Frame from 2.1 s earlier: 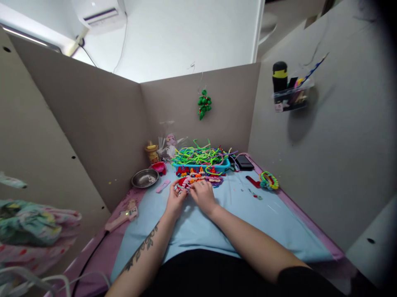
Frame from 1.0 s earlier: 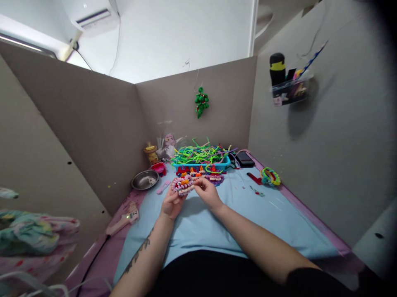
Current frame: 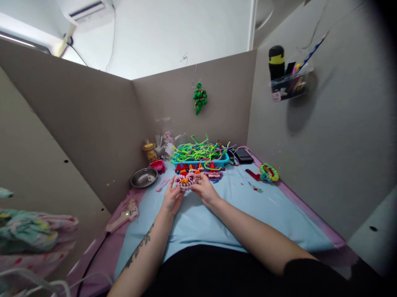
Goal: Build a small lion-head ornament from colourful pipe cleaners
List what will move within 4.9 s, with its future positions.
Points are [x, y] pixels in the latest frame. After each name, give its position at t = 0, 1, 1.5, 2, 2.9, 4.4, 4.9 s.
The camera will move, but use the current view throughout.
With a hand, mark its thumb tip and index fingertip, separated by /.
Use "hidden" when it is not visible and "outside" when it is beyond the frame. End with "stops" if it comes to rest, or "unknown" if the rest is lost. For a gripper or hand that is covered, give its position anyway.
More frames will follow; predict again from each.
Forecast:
pink pipe-cleaner lion head: [187, 181] [188, 180] [191, 190] [193, 195] stops
left hand: [181, 186]/[176, 177] [186, 191]/[179, 179] [185, 188]/[183, 179] [191, 192]/[191, 190] [188, 190]/[184, 185] [188, 190]/[191, 192] [188, 191]/[191, 192]
right hand: [192, 186]/[197, 177] [194, 183]/[199, 175] [196, 188]/[192, 177] [193, 190]/[191, 186] [193, 190]/[191, 190] stops

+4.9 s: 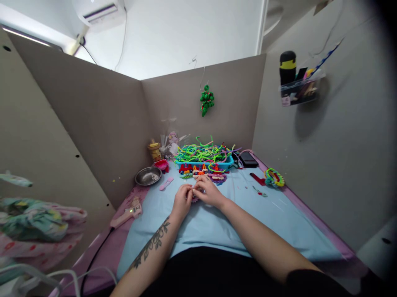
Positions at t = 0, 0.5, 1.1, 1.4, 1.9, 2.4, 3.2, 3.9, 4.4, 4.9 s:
left hand: [192, 191]/[195, 192] [190, 190]/[192, 192] [190, 190]/[193, 195] [190, 191]/[193, 195] [182, 189]/[184, 184] [189, 191]/[191, 194] [192, 195]/[194, 194] [192, 196]/[194, 194] [191, 195]/[191, 193] [189, 191]/[186, 181]
right hand: [195, 191]/[194, 191] [195, 190]/[194, 191] [194, 192]/[192, 192] [194, 193]/[192, 193] [194, 192]/[192, 193] [196, 191]/[192, 192] [197, 193]/[194, 195] [197, 194]/[191, 191] [197, 194]/[193, 189] [195, 188]/[197, 180]

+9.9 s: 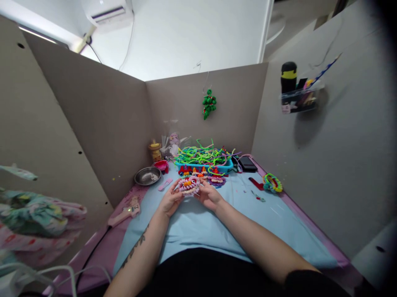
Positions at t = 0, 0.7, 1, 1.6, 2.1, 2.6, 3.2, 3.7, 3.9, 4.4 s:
pink pipe-cleaner lion head: [188, 186] [190, 192] [193, 194] [192, 192] [192, 194] [189, 193] [186, 192] [189, 196] [191, 193] [192, 191]
left hand: [184, 194]/[181, 179] [186, 193]/[189, 182] [191, 196]/[193, 187] [191, 194]/[191, 185] [192, 197]/[190, 184] [184, 188]/[184, 181] [174, 188]/[173, 178] [180, 191]/[179, 178] [186, 196]/[183, 180] [189, 194]/[185, 181]
right hand: [198, 186]/[198, 179] [197, 184]/[197, 184] [199, 181]/[196, 184] [199, 181]/[197, 184] [194, 186]/[194, 189] [194, 185]/[193, 188] [193, 185]/[191, 184] [193, 189]/[195, 187] [197, 187]/[198, 183] [197, 184]/[197, 181]

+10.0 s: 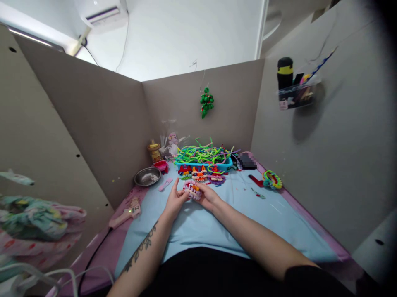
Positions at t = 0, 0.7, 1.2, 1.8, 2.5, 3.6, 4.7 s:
left hand: [190, 192]/[178, 179] [188, 190]/[180, 179] [190, 192]/[179, 179] [193, 196]/[179, 178] [181, 192]/[182, 187] [183, 196]/[184, 192] [180, 194]/[182, 190]
right hand: [195, 184]/[193, 183] [196, 184]/[194, 184] [196, 183]/[195, 183] [197, 181]/[196, 180] [197, 185]/[197, 184] [199, 196]/[194, 189] [200, 192]/[195, 188]

